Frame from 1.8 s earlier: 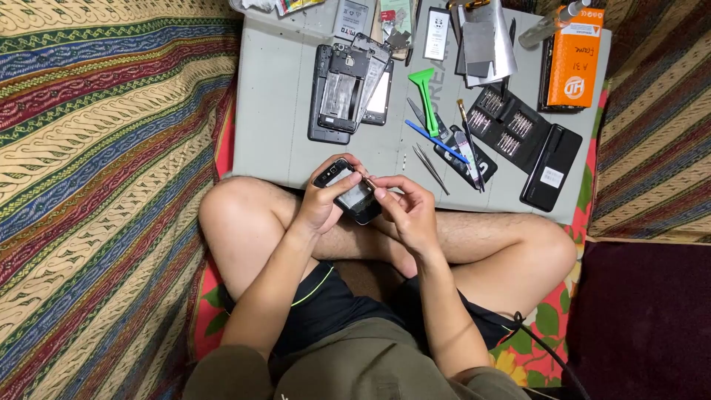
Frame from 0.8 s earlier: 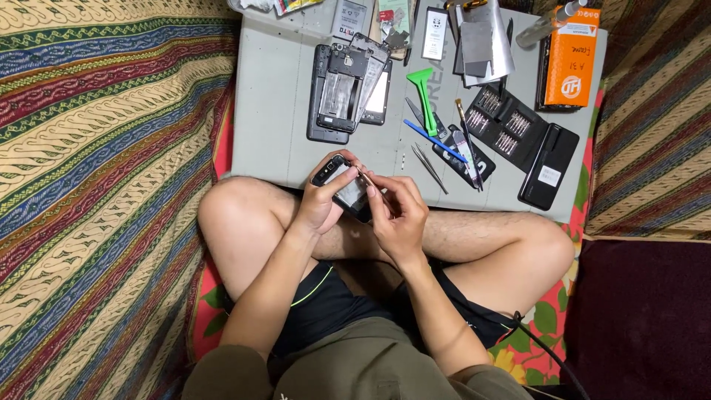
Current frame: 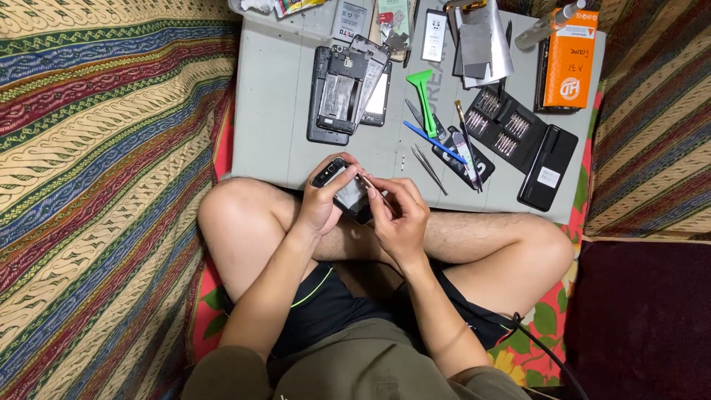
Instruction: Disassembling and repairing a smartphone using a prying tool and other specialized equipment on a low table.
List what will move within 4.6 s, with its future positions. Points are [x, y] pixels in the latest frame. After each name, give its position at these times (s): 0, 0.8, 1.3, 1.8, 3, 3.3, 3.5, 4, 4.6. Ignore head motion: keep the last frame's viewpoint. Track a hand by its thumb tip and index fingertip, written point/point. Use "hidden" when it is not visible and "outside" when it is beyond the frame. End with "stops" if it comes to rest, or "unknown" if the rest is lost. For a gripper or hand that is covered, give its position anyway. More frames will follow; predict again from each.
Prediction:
thin copper-colored screwdriver: [371, 187] [376, 190] [380, 191] [390, 194] [372, 209] [385, 202] [392, 197] stops
left hand: [353, 168]/[352, 159] [355, 168]/[354, 160] [318, 154]/[354, 155] [307, 149]/[345, 152] [313, 150]/[344, 150] [344, 161]/[352, 156] [356, 177]/[360, 162] [361, 180]/[361, 165] [362, 177]/[360, 164]
right hand: [373, 187]/[370, 179] [374, 186]/[372, 178] [378, 186]/[377, 178] [384, 188]/[383, 180] [364, 208]/[361, 202] [377, 199]/[375, 193] [384, 192]/[383, 186] stops

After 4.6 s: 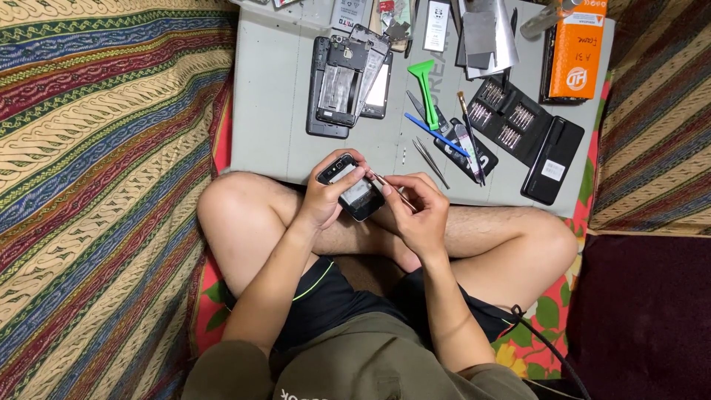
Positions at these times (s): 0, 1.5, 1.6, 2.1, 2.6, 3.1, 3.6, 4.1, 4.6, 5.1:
thin copper-colored screwdriver: [392, 192] [393, 194] [395, 195] [400, 197] [402, 193] [401, 193] [379, 200] stops
left hand: [363, 170]/[361, 157] [371, 181]/[365, 165] [373, 182]/[369, 167] [375, 184]/[374, 172] [376, 181]/[374, 167] [376, 179]/[373, 166] [373, 198]/[369, 163] [371, 197]/[369, 165] [367, 198]/[368, 164] [374, 184]/[366, 167]
right hand: [386, 188]/[386, 181] [388, 191]/[386, 185] [388, 192]/[386, 186] [390, 194]/[390, 189] [393, 190]/[393, 185] [392, 191]/[392, 186] [370, 195]/[370, 190] [365, 199]/[362, 193] stops

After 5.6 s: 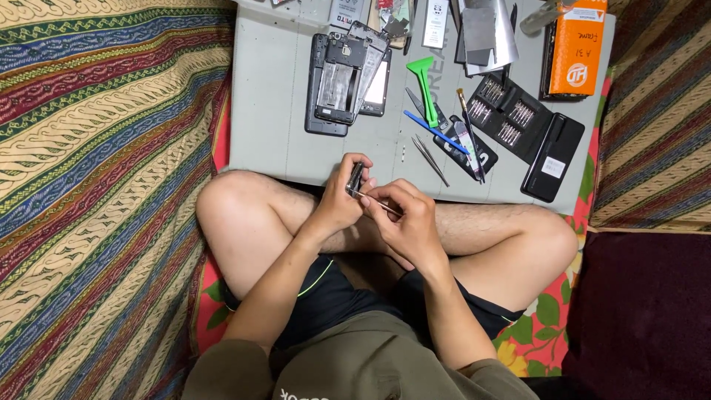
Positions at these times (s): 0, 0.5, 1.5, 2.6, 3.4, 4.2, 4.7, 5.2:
small opened black smartphone: [355, 181] [357, 183] [358, 183] [361, 184] [361, 182] [366, 186] [365, 185] [368, 189]
right hand: [365, 200]/[367, 198] [362, 200]/[368, 197] [367, 204]/[372, 199] [369, 203]/[370, 201] [372, 204]/[369, 205] [377, 208]/[377, 208] [374, 208]/[372, 206] [377, 214]/[377, 209]

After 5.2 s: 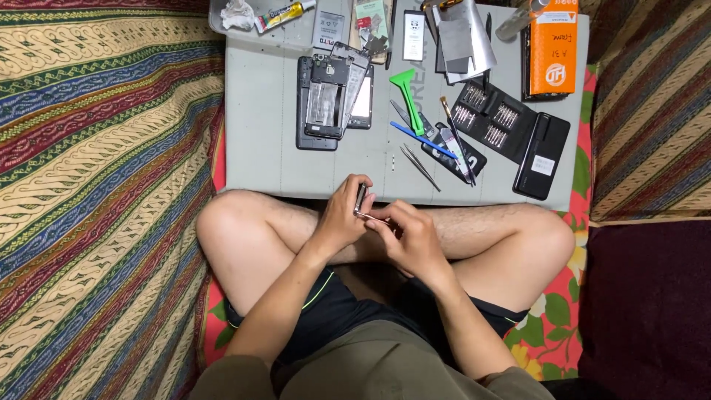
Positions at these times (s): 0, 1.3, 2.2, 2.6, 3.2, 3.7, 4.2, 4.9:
small opened black smartphone: [361, 200] [358, 199] [357, 199] [357, 200] [357, 195] [348, 198] [372, 175] [364, 173]
thin copper-colored screwdriver: [377, 220] [372, 222] [372, 223] [376, 224] [370, 217] [405, 210] [403, 203] [403, 195]
left hand: [373, 195]/[371, 184] [374, 192]/[369, 185] [375, 192]/[368, 185] [373, 193]/[367, 185] [372, 190]/[366, 182] [315, 157]/[345, 160] [361, 176]/[355, 157] [355, 171]/[350, 156]
right hand: [369, 223]/[369, 218] [368, 219]/[367, 219] [367, 219]/[365, 219] [364, 224]/[367, 217] [366, 215]/[365, 216] [381, 216]/[386, 202] [393, 200]/[390, 204] [399, 199]/[402, 192]

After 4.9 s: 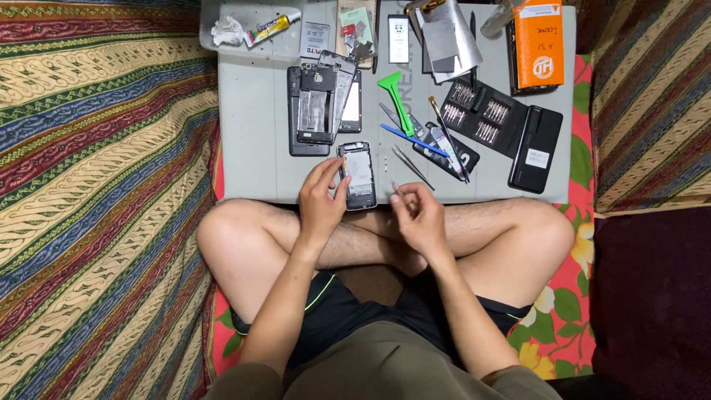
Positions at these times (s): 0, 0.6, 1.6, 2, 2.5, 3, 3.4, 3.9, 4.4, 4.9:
thin copper-colored screwdriver: [398, 196] [405, 162] [373, 177] [376, 182] stops
black phone midframe with battery opening: [315, 104] [315, 104] [315, 104] [315, 104] [315, 103] [258, 109] stops
silver-gray phone chassis plate: [339, 89] [339, 89] [339, 89] [339, 89] [339, 89] [339, 89] [339, 89] [323, 101] [304, 96] [307, 94]
left hand: [349, 174]/[343, 160] [341, 173]/[340, 160] [341, 169]/[335, 162] [331, 142]/[310, 131] [323, 142]/[291, 104] [278, 141]/[246, 118] [333, 135]/[307, 102] [324, 133]/[296, 106] [293, 123]/[265, 102] [294, 125]/[263, 93]
right hand: [395, 199]/[398, 192] [402, 163]/[405, 163] [369, 196]/[378, 185] [377, 189]/[383, 181] [385, 181]/[386, 181] stops

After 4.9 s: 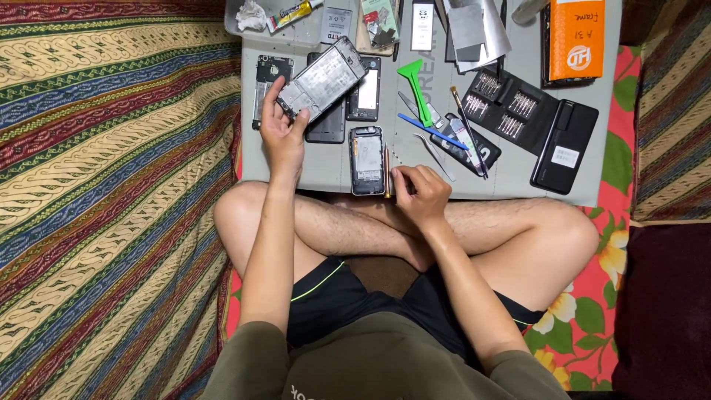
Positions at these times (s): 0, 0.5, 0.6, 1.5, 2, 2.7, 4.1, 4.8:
silver-gray phone chassis plate: [321, 81] [322, 80] [308, 74] [269, 93] stops
large dark smartphone: [327, 107] [327, 107] [327, 107] [327, 107] [327, 107] [324, 94] [333, 95] [292, 85]
left hand: [309, 112]/[279, 80] [312, 111]/[282, 86] [290, 104]/[277, 89] [262, 116]/[239, 109] [318, 108]/[300, 99] [337, 129]/[313, 100] [324, 125]/[323, 107] [302, 113]/[294, 98]
right hand: [396, 168]/[398, 171] [396, 168]/[397, 171] [396, 168]/[397, 171] [395, 169]/[396, 172] [397, 169]/[396, 171] [397, 169]/[397, 171] [398, 168]/[399, 170] [370, 197]/[368, 190]

